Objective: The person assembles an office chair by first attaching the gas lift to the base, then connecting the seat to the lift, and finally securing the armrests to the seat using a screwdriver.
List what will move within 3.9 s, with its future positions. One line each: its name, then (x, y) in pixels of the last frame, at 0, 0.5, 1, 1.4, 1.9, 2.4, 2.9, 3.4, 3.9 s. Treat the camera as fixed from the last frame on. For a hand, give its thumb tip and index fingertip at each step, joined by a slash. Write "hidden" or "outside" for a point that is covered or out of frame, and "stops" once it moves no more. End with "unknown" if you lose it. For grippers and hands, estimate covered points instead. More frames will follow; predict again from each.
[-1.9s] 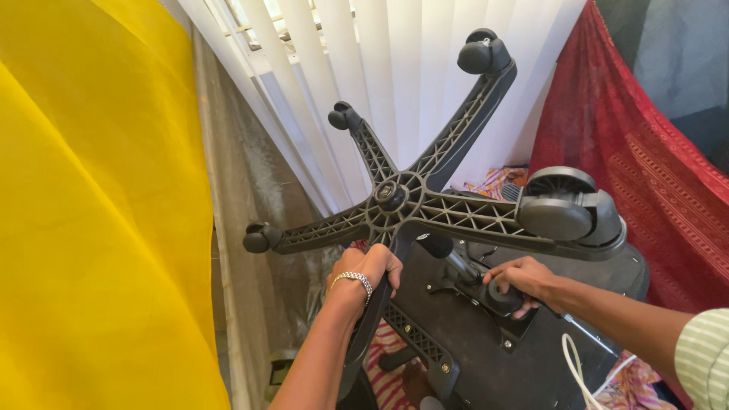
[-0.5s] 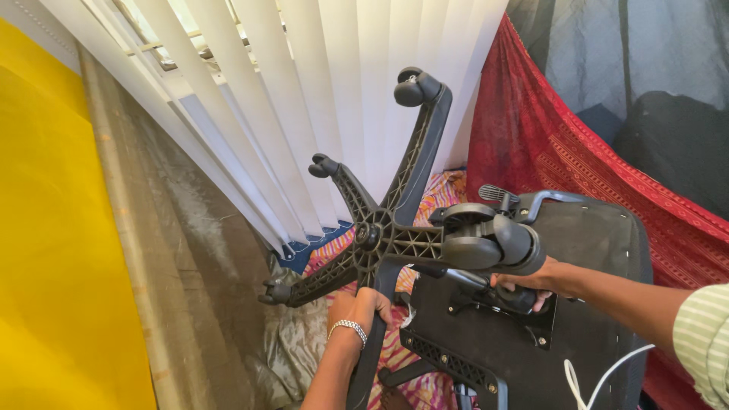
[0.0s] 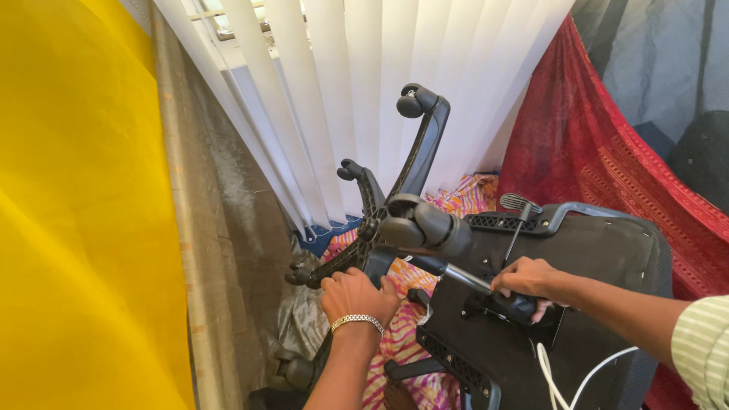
black office chair (seat, armrests and wheeled base): (518, 305) (512, 301) (525, 296) (519, 277) (519, 273) (493, 276) (470, 265) (468, 277) (474, 278)
black-handled screwdriver: hidden hidden (545, 281) (520, 269) (508, 256) (508, 221) (506, 232) (568, 291) (614, 354)
left hand: (383, 279)/(353, 280) (406, 293)/(401, 297) (535, 319)/(497, 324) (607, 339)/(537, 327) (596, 321)/(553, 316) (490, 311)/(474, 308) (471, 304)/(454, 302) (463, 289)/(442, 284) (465, 274)/(444, 272)
right hand: (509, 289)/(496, 289) (489, 278)/(490, 280) (473, 271)/(486, 274) (455, 265)/(466, 267) (450, 260)/(459, 264) (469, 283)/(464, 279) (483, 283)/(452, 280) (505, 277)/(501, 274) outside/(524, 382)

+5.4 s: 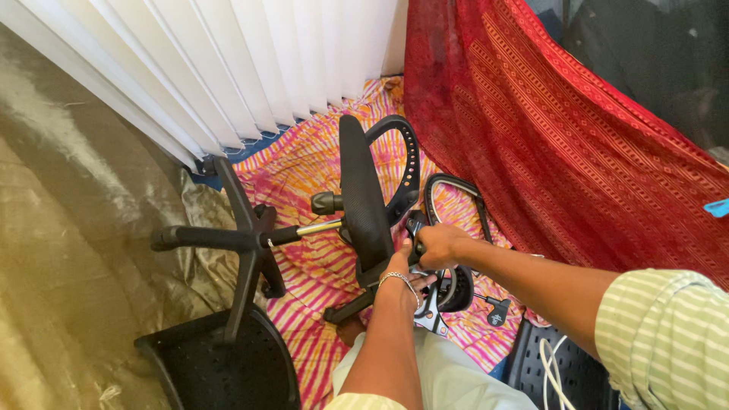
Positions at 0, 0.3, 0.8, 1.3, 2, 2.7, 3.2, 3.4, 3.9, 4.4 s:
black office chair (seat, armrests and wheeled base): (364, 205) (355, 202) (359, 206) (366, 211) (377, 220) (369, 218) (370, 216) (370, 223) (372, 252) (406, 286)
black-handled screwdriver: (501, 253) (490, 271) (506, 288) (510, 302) (514, 321) hidden hidden hidden (500, 389) (522, 368)
metal seat mechanism plate on spare star base: (431, 307) (431, 307) (431, 307) (431, 307) (431, 307) (431, 307) (431, 307) (431, 307) (431, 307) (467, 323)
left hand: (406, 239)/(413, 264) (395, 251)/(401, 259) (393, 252)/(398, 252) (401, 273)/(409, 285) (414, 293)/(417, 298) (409, 266)/(413, 275) (402, 276)/(406, 286) (400, 297)/(403, 302) (403, 330)/(405, 335) (438, 368)/(440, 372)
right hand: (420, 269)/(422, 252) (402, 267)/(412, 261) (448, 270)/(428, 253) (456, 316)/(440, 284) (465, 296)/(454, 287) (441, 304)/(431, 272) (436, 313)/(429, 277) (432, 342)/(429, 301) (439, 362)/(433, 343) (462, 314)/(472, 279)

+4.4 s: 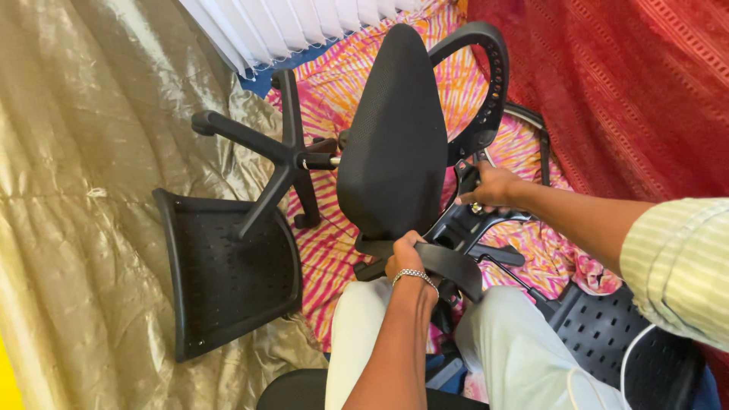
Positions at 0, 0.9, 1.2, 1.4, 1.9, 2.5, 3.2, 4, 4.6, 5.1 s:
black office chair (seat, armrests and wheeled base): (393, 142) (383, 137) (388, 133) (396, 131) (390, 133) (390, 139) (351, 115) (302, 78) (316, 68) (355, 81)
black-handled screwdriver: (519, 253) (566, 250) (561, 254) (562, 256) (558, 279) (569, 289) hidden hidden (427, 35) (393, 12)
metal seat mechanism plate on spare star base: (467, 216) (465, 219) (474, 212) (482, 212) (484, 220) (499, 237) (502, 223) stops
left hand: (419, 238)/(422, 245) (401, 243)/(405, 249) (405, 232)/(408, 239) (413, 220)/(414, 226) (403, 234)/(404, 239) (382, 208)/(376, 216) (347, 158)/(353, 173) (372, 123)/(336, 160) (370, 43)/(343, 68) (310, 6)/(278, 38)
right hand: (461, 205)/(481, 175) (484, 203)/(508, 193) (495, 201)/(518, 202) (499, 201)/(523, 208) (513, 216)/(539, 233) (530, 232)/(552, 240) (374, 217)/(380, 195) (301, 105)/(329, 103) (323, 6)/(359, 25) outside

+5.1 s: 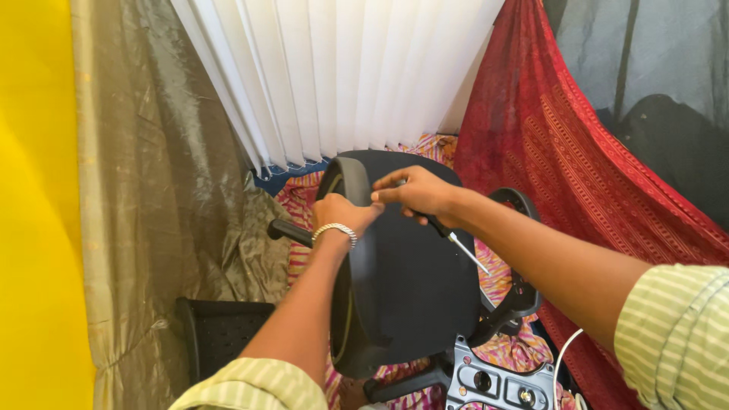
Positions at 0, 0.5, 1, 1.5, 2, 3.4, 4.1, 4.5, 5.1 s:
black office chair (seat, armrests and wheeled base): (410, 268) (358, 232) (358, 232) (366, 223) (357, 176) (362, 170) stops
black-handled screwdriver: (450, 235) (486, 270) (518, 267) (497, 281) (469, 236) (350, 233) (422, 246) (441, 202) (430, 185)
small dark screws: hidden hidden hidden hidden hidden hidden (368, 287) (374, 240) (378, 232)
left hand: (381, 207)/(347, 215) (268, 193)/(240, 220) (254, 208)/(234, 240) (277, 254)/(248, 272) (275, 204)/(266, 227) (273, 219)/(311, 228) (373, 264)/(372, 248) (364, 222)/(369, 207) (365, 216)/(370, 201)
right hand: (376, 200)/(375, 194) (432, 227)/(437, 229) (478, 208)/(500, 201) (478, 232)/(484, 243) (460, 190)/(457, 192) (353, 260)/(373, 270) (408, 269)/(396, 256) (416, 220)/(400, 199) (405, 197)/(385, 194)

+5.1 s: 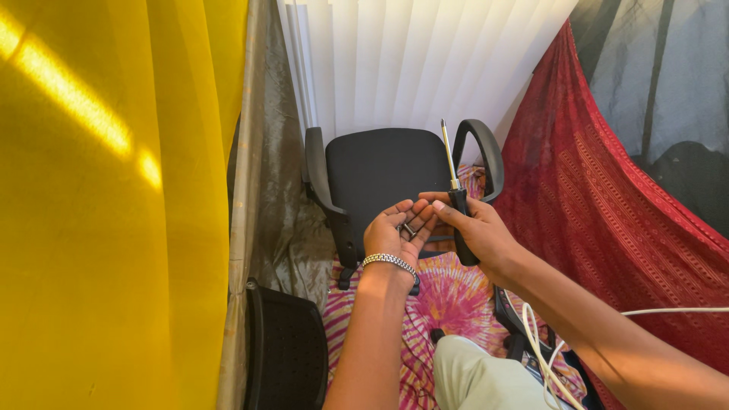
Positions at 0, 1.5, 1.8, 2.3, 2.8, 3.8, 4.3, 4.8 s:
black-handled screwdriver: (458, 196) (443, 194) (454, 200) (402, 222) (320, 258) (316, 298) (333, 276) (404, 287)
black perforated chair backrest: (287, 347) (287, 347) (287, 347) (287, 347) (287, 347) (300, 319) (311, 301) (352, 333)
small dark screws: (409, 229) (407, 239) (405, 247) (383, 263) hidden hidden hidden hidden
left hand: (401, 214)/(406, 204) (399, 228)/(407, 213) (399, 234)/(403, 226) (372, 253)/(377, 243) (298, 281)/(304, 279) (307, 314)/(296, 313) (319, 292)/(304, 294) (349, 268)/(340, 283)
right hand: (438, 202)/(421, 198) (429, 203)/(417, 207) (442, 214)/(435, 211) (393, 237)/(388, 239) (307, 265)/(320, 273) (310, 307)/(304, 310) (325, 287)/(317, 286) (377, 283)/(385, 294)

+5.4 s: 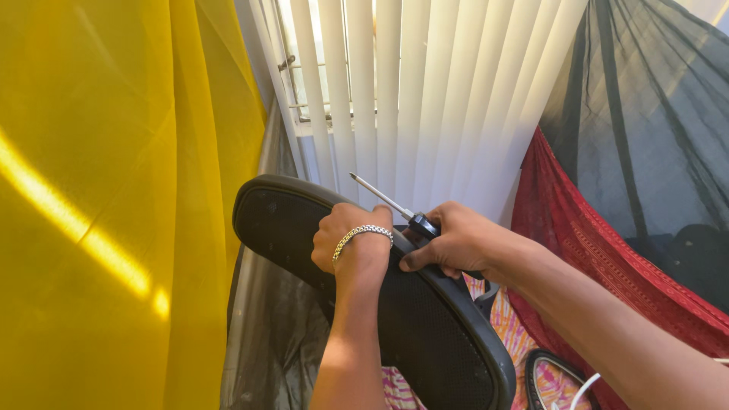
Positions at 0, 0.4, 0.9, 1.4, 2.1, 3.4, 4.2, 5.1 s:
black-handled screwdriver: (408, 216) (417, 234) (436, 289) (452, 330) (445, 330) (431, 348) (436, 325) (438, 318)
black perforated chair backrest: (382, 296) (411, 191) (400, 214) (394, 229) (390, 219) (405, 321) (402, 320) (405, 312)
left hand: (381, 209)/(361, 231) (397, 225)/(386, 248) (392, 288)/(403, 306) (396, 287)/(411, 305) (394, 296)/(391, 303) (396, 328)/(393, 336) (388, 314)/(389, 334) (387, 305)/(390, 323)
right hand: (402, 268)/(403, 256) (423, 257)/(419, 236) (428, 298)/(441, 306) (450, 291)/(431, 309) (436, 301)/(436, 307) (438, 322)/(431, 321) (439, 302)/(431, 306) (436, 298)/(435, 299)

